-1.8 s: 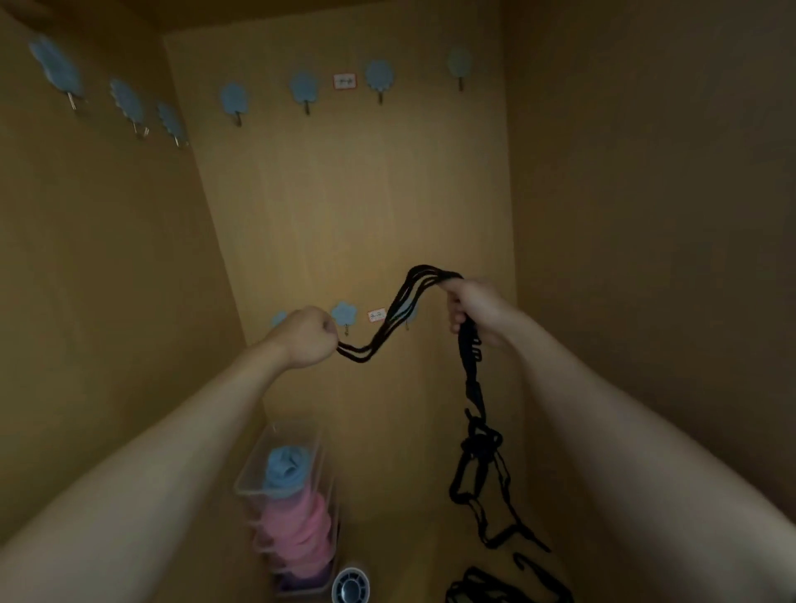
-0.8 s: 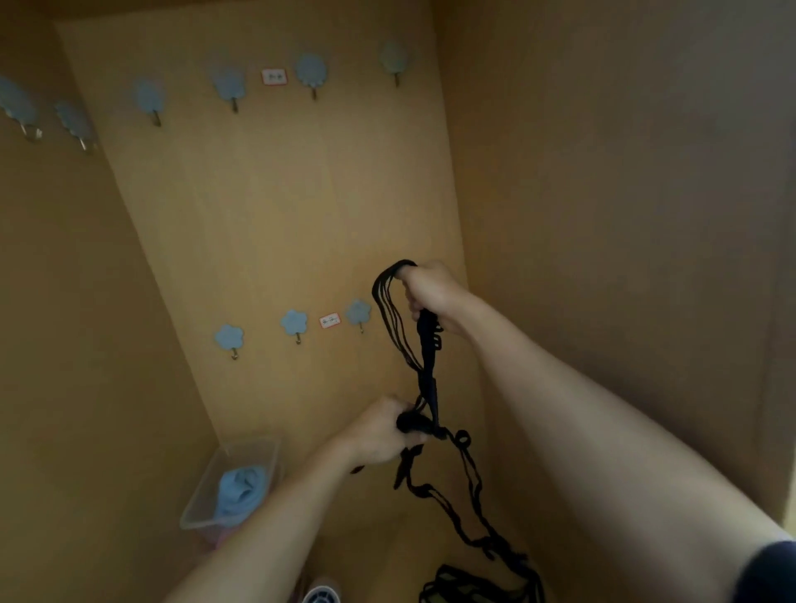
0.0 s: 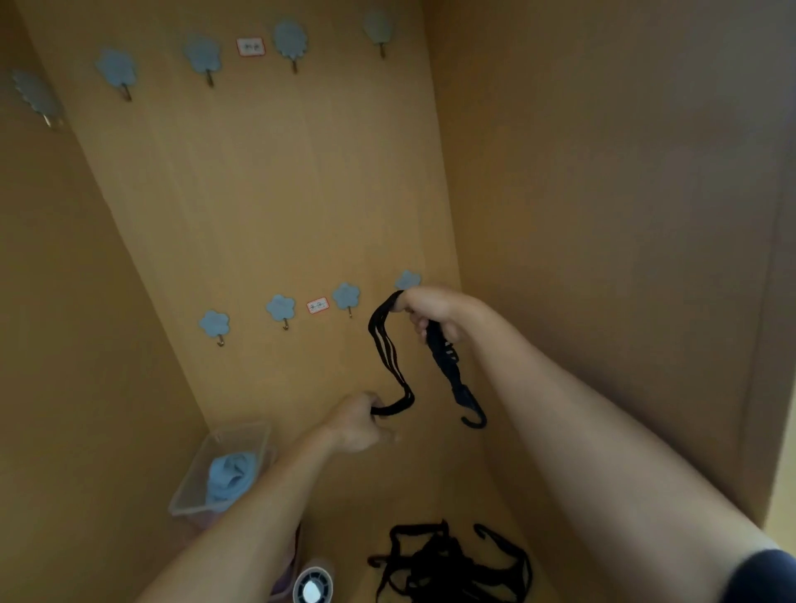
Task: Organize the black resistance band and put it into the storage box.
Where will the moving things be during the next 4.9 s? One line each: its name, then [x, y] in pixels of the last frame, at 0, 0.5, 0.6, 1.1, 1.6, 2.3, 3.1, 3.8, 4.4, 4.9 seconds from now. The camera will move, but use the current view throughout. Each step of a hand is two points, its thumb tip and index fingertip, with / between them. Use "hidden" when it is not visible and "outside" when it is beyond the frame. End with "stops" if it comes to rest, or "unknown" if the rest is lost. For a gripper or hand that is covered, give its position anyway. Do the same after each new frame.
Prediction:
black elastic band with hooks: [383, 333] [383, 313] [383, 304] [398, 363] [362, 404] [335, 361] [365, 341] [358, 379] [360, 373] [354, 399]
left hand: [397, 439]/[386, 418] [362, 414]/[354, 423] [355, 415]/[351, 413] [329, 361]/[331, 350] [339, 316]/[338, 307] [288, 305]/[273, 306] [321, 382]/[331, 375] [317, 350]/[312, 344] [331, 365]/[331, 350] [316, 366]/[312, 359]
right hand: [394, 312]/[401, 310] [418, 257]/[423, 252] [412, 267]/[416, 265] [418, 387]/[417, 390] [366, 398]/[380, 368] [328, 364]/[327, 391] [354, 340]/[363, 354] [344, 395]/[354, 394] [366, 365]/[359, 387] [363, 418]/[364, 429]

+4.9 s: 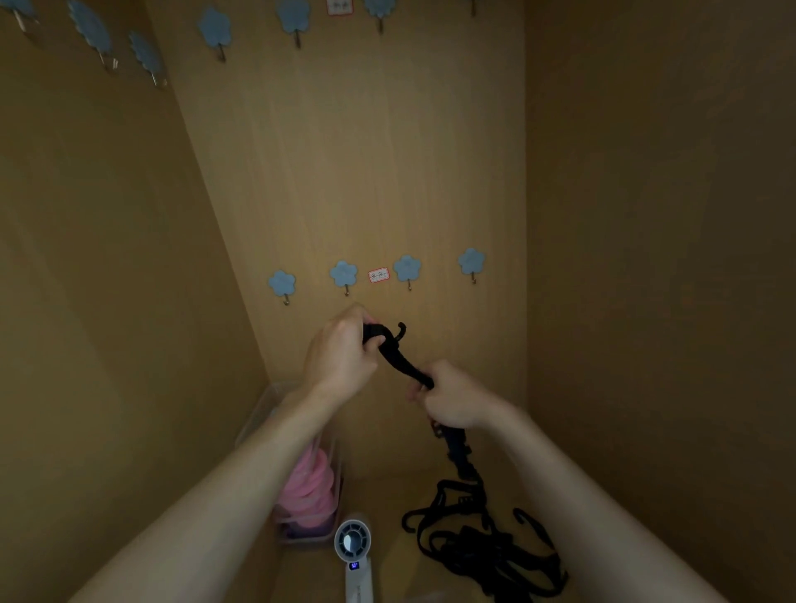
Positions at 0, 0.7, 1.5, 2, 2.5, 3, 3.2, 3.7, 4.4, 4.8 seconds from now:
black elastic band with hooks: [410, 369] [414, 364] [401, 397] [410, 336] [403, 388] [419, 420] [426, 407] [407, 402] [384, 517] [384, 552]
left hand: [376, 332]/[373, 325] [384, 349]/[389, 339] [387, 398]/[396, 393] [388, 339]/[384, 335] [392, 379]/[389, 376] [401, 410]/[404, 404] [408, 402]/[414, 395] [387, 406]/[390, 409] [362, 524]/[366, 519] [360, 563]/[361, 562]
right hand: [417, 388]/[417, 399] [409, 392]/[407, 402] [415, 382]/[409, 386] [409, 380]/[396, 420] [419, 395]/[419, 386] [409, 354]/[439, 377] [406, 358]/[419, 386] [431, 385]/[399, 390] [409, 530]/[386, 514] [409, 569]/[392, 544]

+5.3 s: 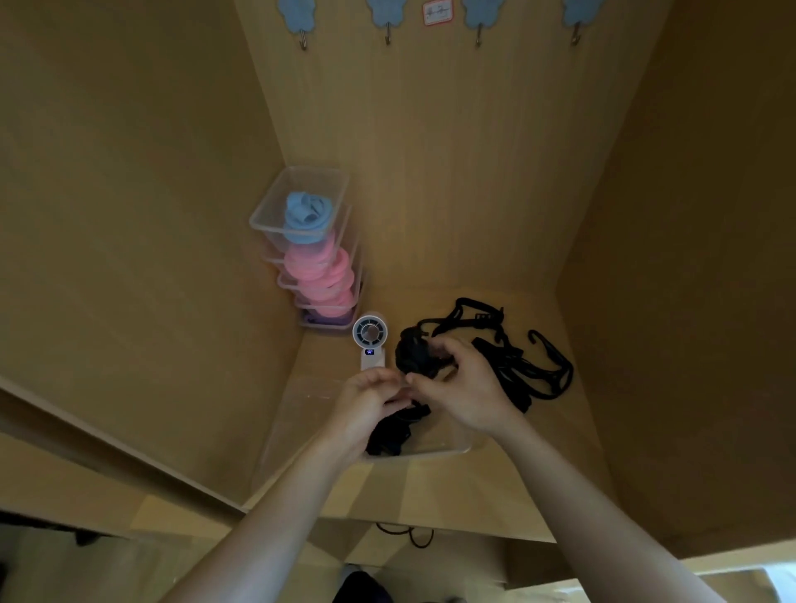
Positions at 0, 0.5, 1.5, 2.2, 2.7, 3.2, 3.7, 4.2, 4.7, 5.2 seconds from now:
black elastic band with hooks: [419, 354] [432, 416] [429, 419] [430, 428] stops
clear plastic lid: [302, 429] [302, 429] [302, 429] [302, 429] [302, 429] [302, 429] [302, 429] [162, 388] [73, 282] [360, 336]
left hand: [400, 380]/[409, 382] [422, 425]/[419, 398] [405, 421]/[414, 418] [412, 433]/[416, 415] [394, 441]/[401, 413] [318, 504]/[316, 490] [322, 497]/[315, 486] [323, 485]/[314, 483] [268, 430]/[266, 428] [347, 391]/[342, 389]
right hand: [404, 377]/[418, 352] [439, 422]/[419, 396] [428, 435]/[424, 384] [422, 425]/[426, 403] [429, 431]/[436, 390] [354, 455]/[350, 454] [324, 494]/[318, 498] [346, 497]/[337, 499] [360, 457]/[353, 462] [453, 375]/[452, 371]

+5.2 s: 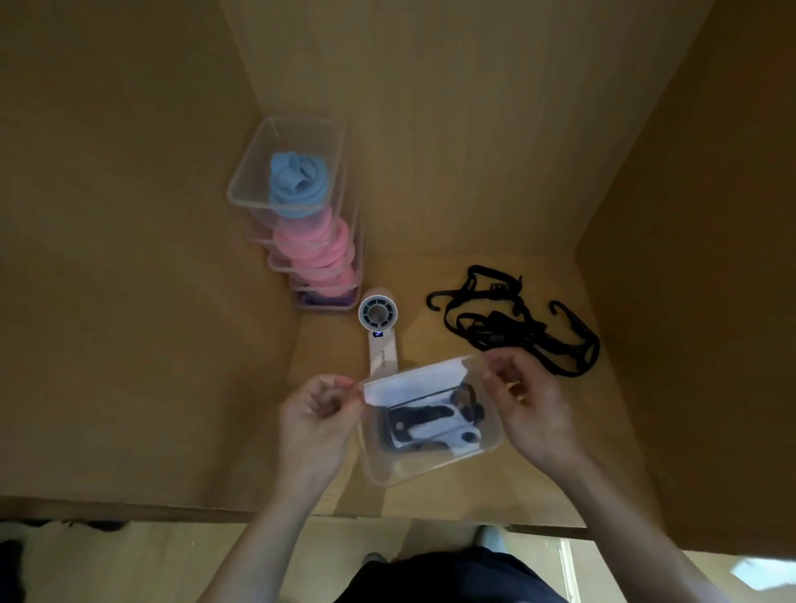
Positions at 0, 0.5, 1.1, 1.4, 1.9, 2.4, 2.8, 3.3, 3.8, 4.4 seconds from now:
black elastic band with hooks: [460, 420] [460, 420] [460, 420] [460, 420] [460, 420] [460, 420] [449, 424] [427, 438] [440, 428] [457, 387]
clear plastic storage box: [435, 413] [435, 413] [435, 413] [435, 413] [435, 413] [435, 413] [429, 426] [416, 433] [425, 423] [433, 378]
clear plastic lid: [430, 418] [437, 411] [431, 409] [432, 412] [432, 414] [436, 413] [429, 422] [412, 432] [421, 422] [430, 376]
left hand: [363, 392]/[358, 390] [382, 375]/[385, 371] [385, 368]/[389, 367] [386, 371]/[391, 366] [432, 393]/[417, 362] [467, 441]/[442, 366] [422, 418]/[383, 358] [420, 493]/[382, 373] [419, 469]/[379, 362] [389, 405]/[360, 332]
right hand: [483, 368]/[481, 363] [494, 374]/[489, 370] [491, 382]/[478, 359] [497, 392]/[478, 367] [474, 401]/[473, 360] [491, 389]/[465, 369] [474, 384]/[471, 352] [433, 480]/[423, 413] [437, 474]/[434, 403] [439, 439]/[439, 354]

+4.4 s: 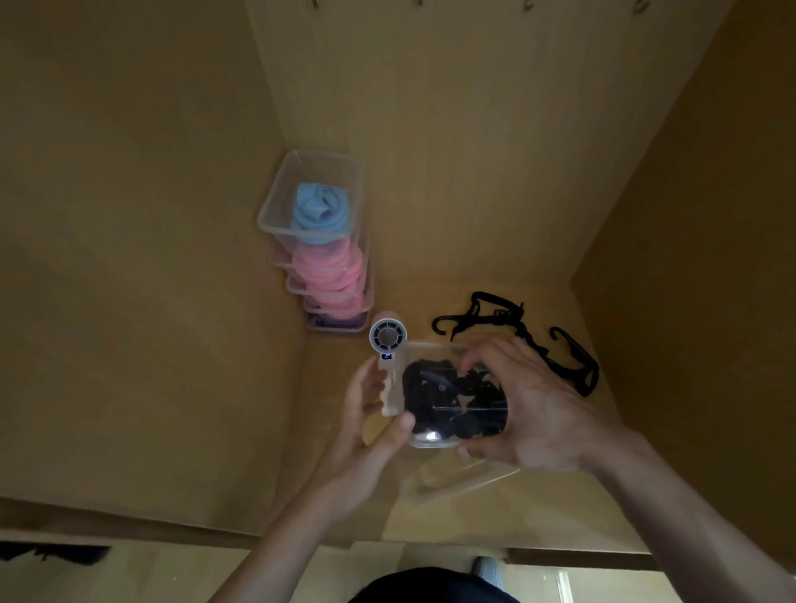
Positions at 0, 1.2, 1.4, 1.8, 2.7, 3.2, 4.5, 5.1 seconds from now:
black elastic band with hooks: [480, 405] [430, 297] [406, 255] [356, 151] [313, 144] stops
black elastic band with hooks: [560, 364] [560, 364] [560, 364] [560, 364] [560, 364] [560, 364] [550, 371] [577, 309]
clear plastic storage box: [455, 397] [403, 315] [378, 276] [332, 172] [298, 159] stops
clear plastic lid: [455, 394] [403, 311] [377, 270] [330, 164] [296, 152] stops
clear plastic storage box: [458, 468] [458, 468] [458, 468] [458, 468] [458, 468] [458, 468] [483, 432] [483, 424]
left hand: [416, 422]/[381, 353] [316, 304]/[362, 295] [297, 279]/[337, 265] [245, 183]/[296, 187] [278, 260]/[268, 221] [298, 219]/[284, 161] [481, 487]/[483, 403] [492, 354]/[484, 314]
right hand: [458, 456]/[457, 374] [471, 252]/[435, 293] [443, 199]/[412, 250] [391, 105]/[373, 153] [335, 98]/[331, 133] [374, 111]/[372, 131] [528, 401]/[535, 387] [591, 319]/[581, 324]

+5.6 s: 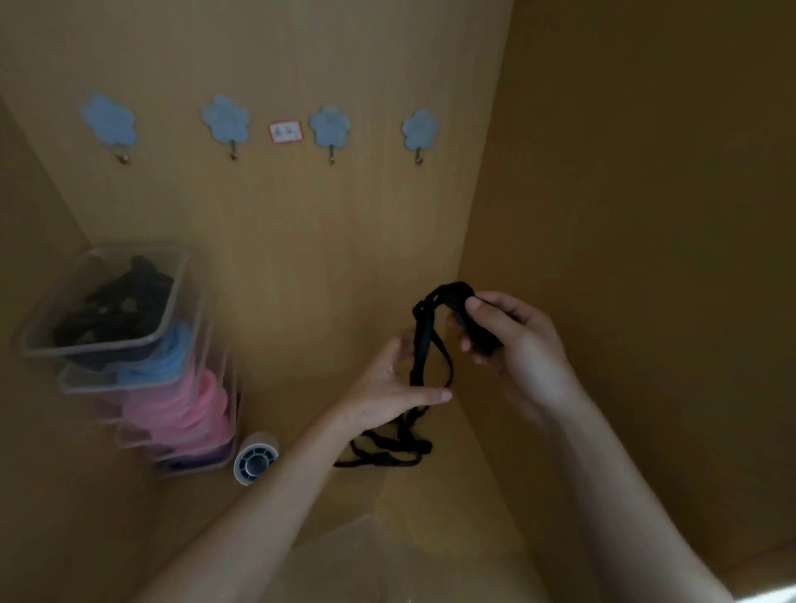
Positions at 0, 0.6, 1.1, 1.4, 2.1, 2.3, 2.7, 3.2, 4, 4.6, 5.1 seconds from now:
black elastic band with hooks: [427, 326] [458, 225] [434, 220] [422, 253] [378, 309] [369, 338] [328, 307] [331, 349] [342, 309] [344, 339] [386, 453]
left hand: [450, 390]/[427, 335] [442, 354]/[439, 376] [416, 295]/[421, 314] [402, 314]/[409, 324] [316, 382]/[315, 392] [296, 355]/[300, 363] [224, 246]/[225, 256] [256, 360]/[256, 367] [261, 450]/[267, 462] [303, 390]/[328, 396] [332, 402]/[354, 385]
right hand: [469, 306]/[456, 306] [532, 83]/[521, 87] [502, 197]/[489, 186] [482, 229]/[469, 225] [496, 195]/[476, 200] [458, 216]/[446, 244] [482, 297]/[490, 311] [435, 204]/[443, 205] [478, 117]/[478, 114] [400, 241]/[396, 240] [403, 310]/[394, 321]

